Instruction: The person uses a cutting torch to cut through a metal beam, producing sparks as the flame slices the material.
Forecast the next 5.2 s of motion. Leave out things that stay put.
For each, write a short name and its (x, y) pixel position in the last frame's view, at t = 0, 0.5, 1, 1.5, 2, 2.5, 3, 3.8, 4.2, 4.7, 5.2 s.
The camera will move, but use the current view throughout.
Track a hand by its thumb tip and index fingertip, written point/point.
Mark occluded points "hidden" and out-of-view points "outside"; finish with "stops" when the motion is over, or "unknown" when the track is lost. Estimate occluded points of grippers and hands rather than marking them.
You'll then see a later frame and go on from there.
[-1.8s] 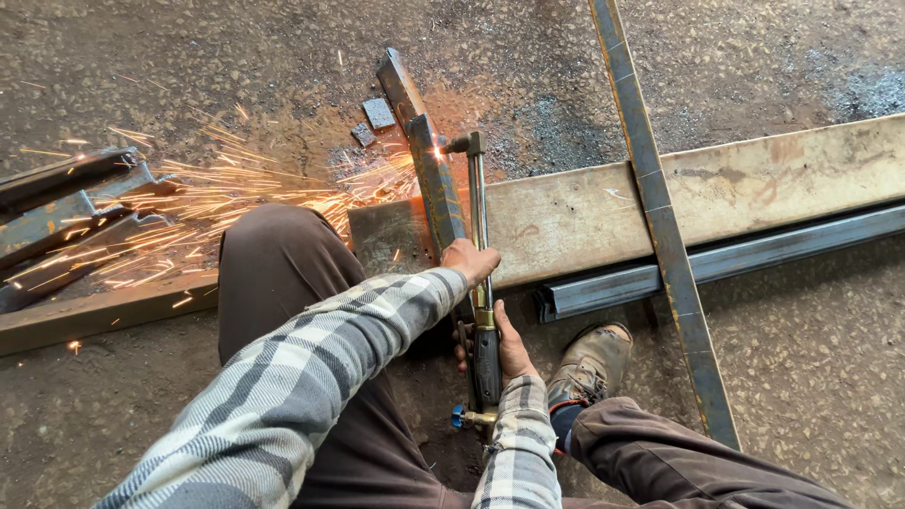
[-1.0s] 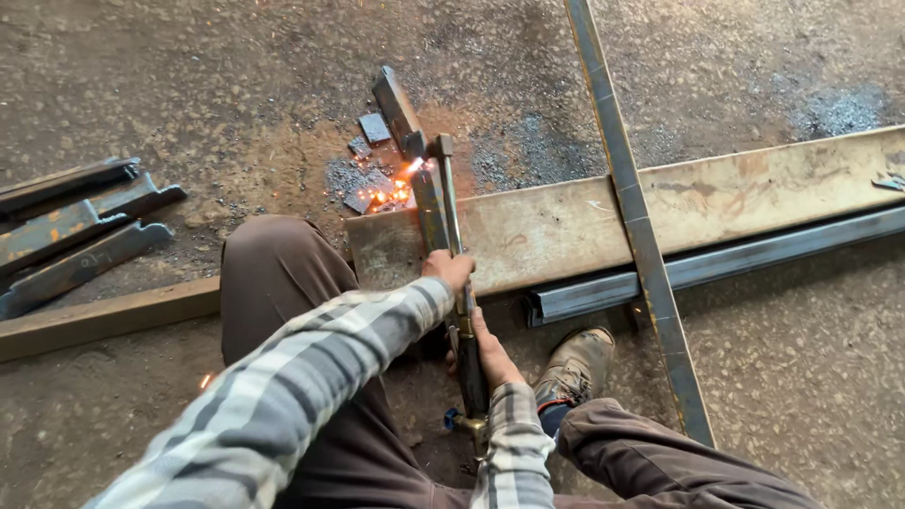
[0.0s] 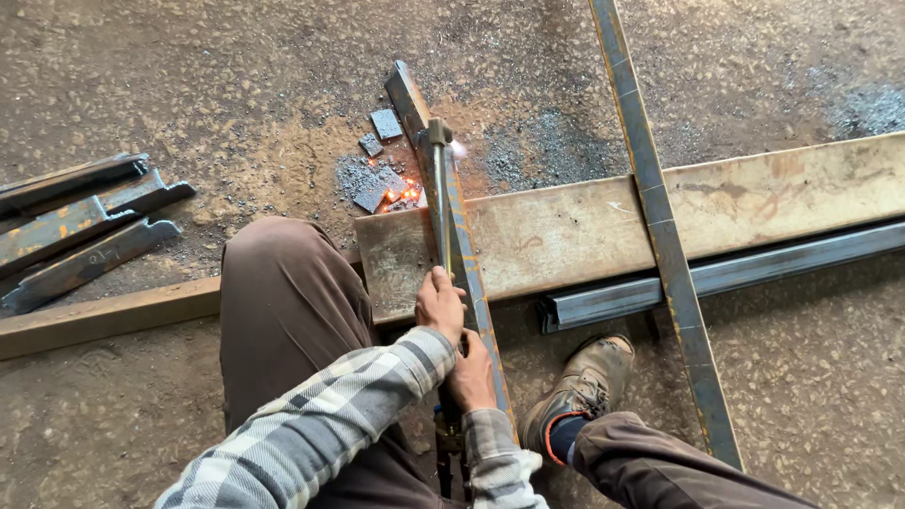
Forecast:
right hand: (445, 339)/(454, 330) (453, 338)/(473, 331) stops

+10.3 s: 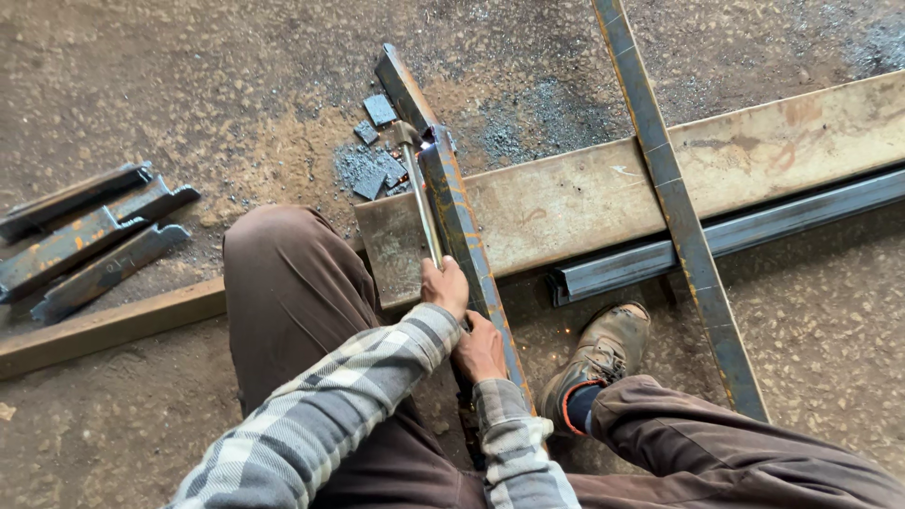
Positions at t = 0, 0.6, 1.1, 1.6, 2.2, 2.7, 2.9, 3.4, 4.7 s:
gas cutting torch: (441, 276) (477, 263) stops
left hand: (445, 257)/(441, 268) (482, 251)/(474, 238) (478, 249)/(461, 229) (478, 251)/(461, 230) (479, 249)/(460, 228) (478, 249)/(464, 228) (478, 249)/(465, 229) (478, 249)/(466, 229) (481, 256)/(468, 240)
right hand: (450, 322)/(465, 311) (493, 274)/(465, 307) (492, 270)/(461, 278) (493, 269)/(462, 279) (492, 267)/(457, 292) (491, 267)/(460, 287) (493, 268)/(461, 288) (493, 269)/(460, 298) (496, 272)/(464, 306)

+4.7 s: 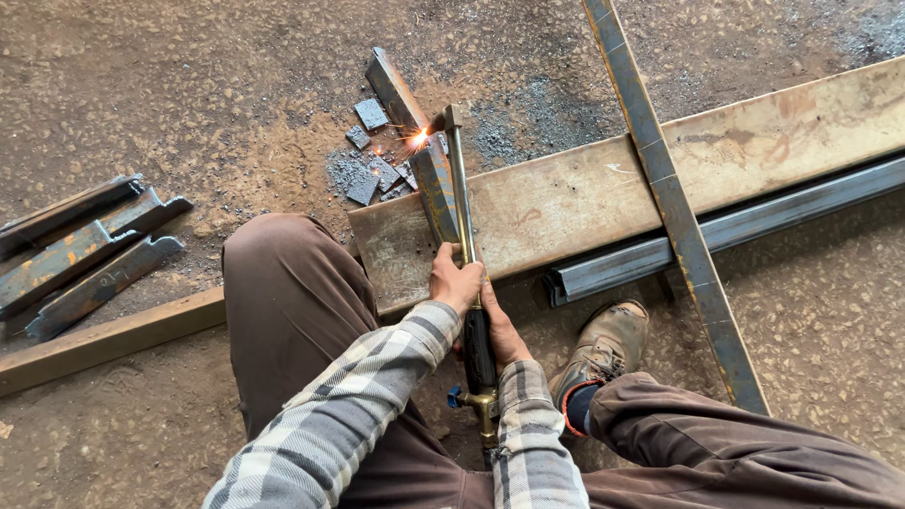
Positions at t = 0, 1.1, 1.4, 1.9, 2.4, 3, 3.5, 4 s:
gas cutting torch: (471, 273) (472, 274) (469, 272) (477, 263) (476, 264) (490, 300) (487, 349) (524, 290)
left hand: (475, 266)/(462, 250) (474, 267)/(462, 251) (471, 267)/(461, 250) (483, 271)/(472, 242) (481, 264)/(468, 232) (500, 300)/(487, 274) (491, 351)/(478, 318) (522, 258)/(511, 246)
right hand: (489, 283)/(458, 317) (490, 286)/(460, 318) (486, 285)/(456, 312) (489, 277)/(465, 305) (494, 275)/(462, 308) (507, 321)/(466, 353) (488, 377)/(468, 371) (540, 292)/(501, 318)

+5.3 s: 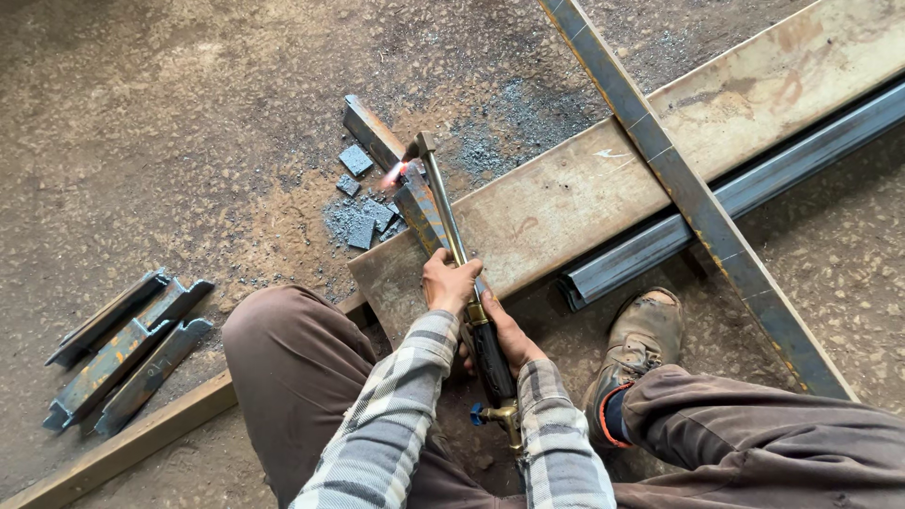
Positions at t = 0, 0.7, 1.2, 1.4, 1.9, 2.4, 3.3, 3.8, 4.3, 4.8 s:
right hand: (487, 290)/(465, 303) (488, 290)/(463, 326) stops

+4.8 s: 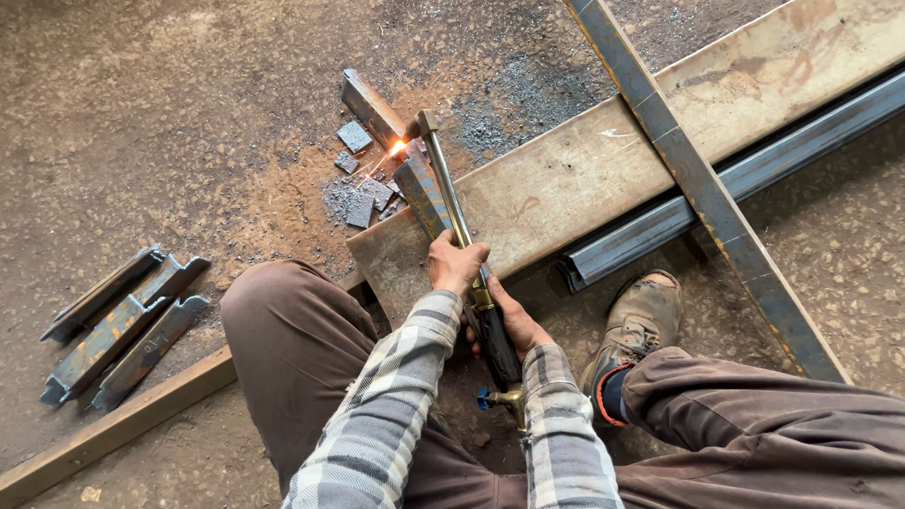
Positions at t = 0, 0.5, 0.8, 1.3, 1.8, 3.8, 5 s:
gas cutting torch: (475, 273) (478, 274) (484, 277) (477, 283) (476, 244) (443, 216) (428, 274)
left hand: (479, 252)/(468, 246) (484, 252)/(472, 247) (490, 254)/(477, 249) (452, 231)/(486, 256) (458, 232)/(490, 253) (424, 262)/(440, 277) (408, 250)/(433, 267)
right hand: (494, 273)/(466, 317) (497, 274)/(469, 312) (504, 278)/(475, 306) (496, 286)/(464, 306) (506, 243)/(490, 250) unknown

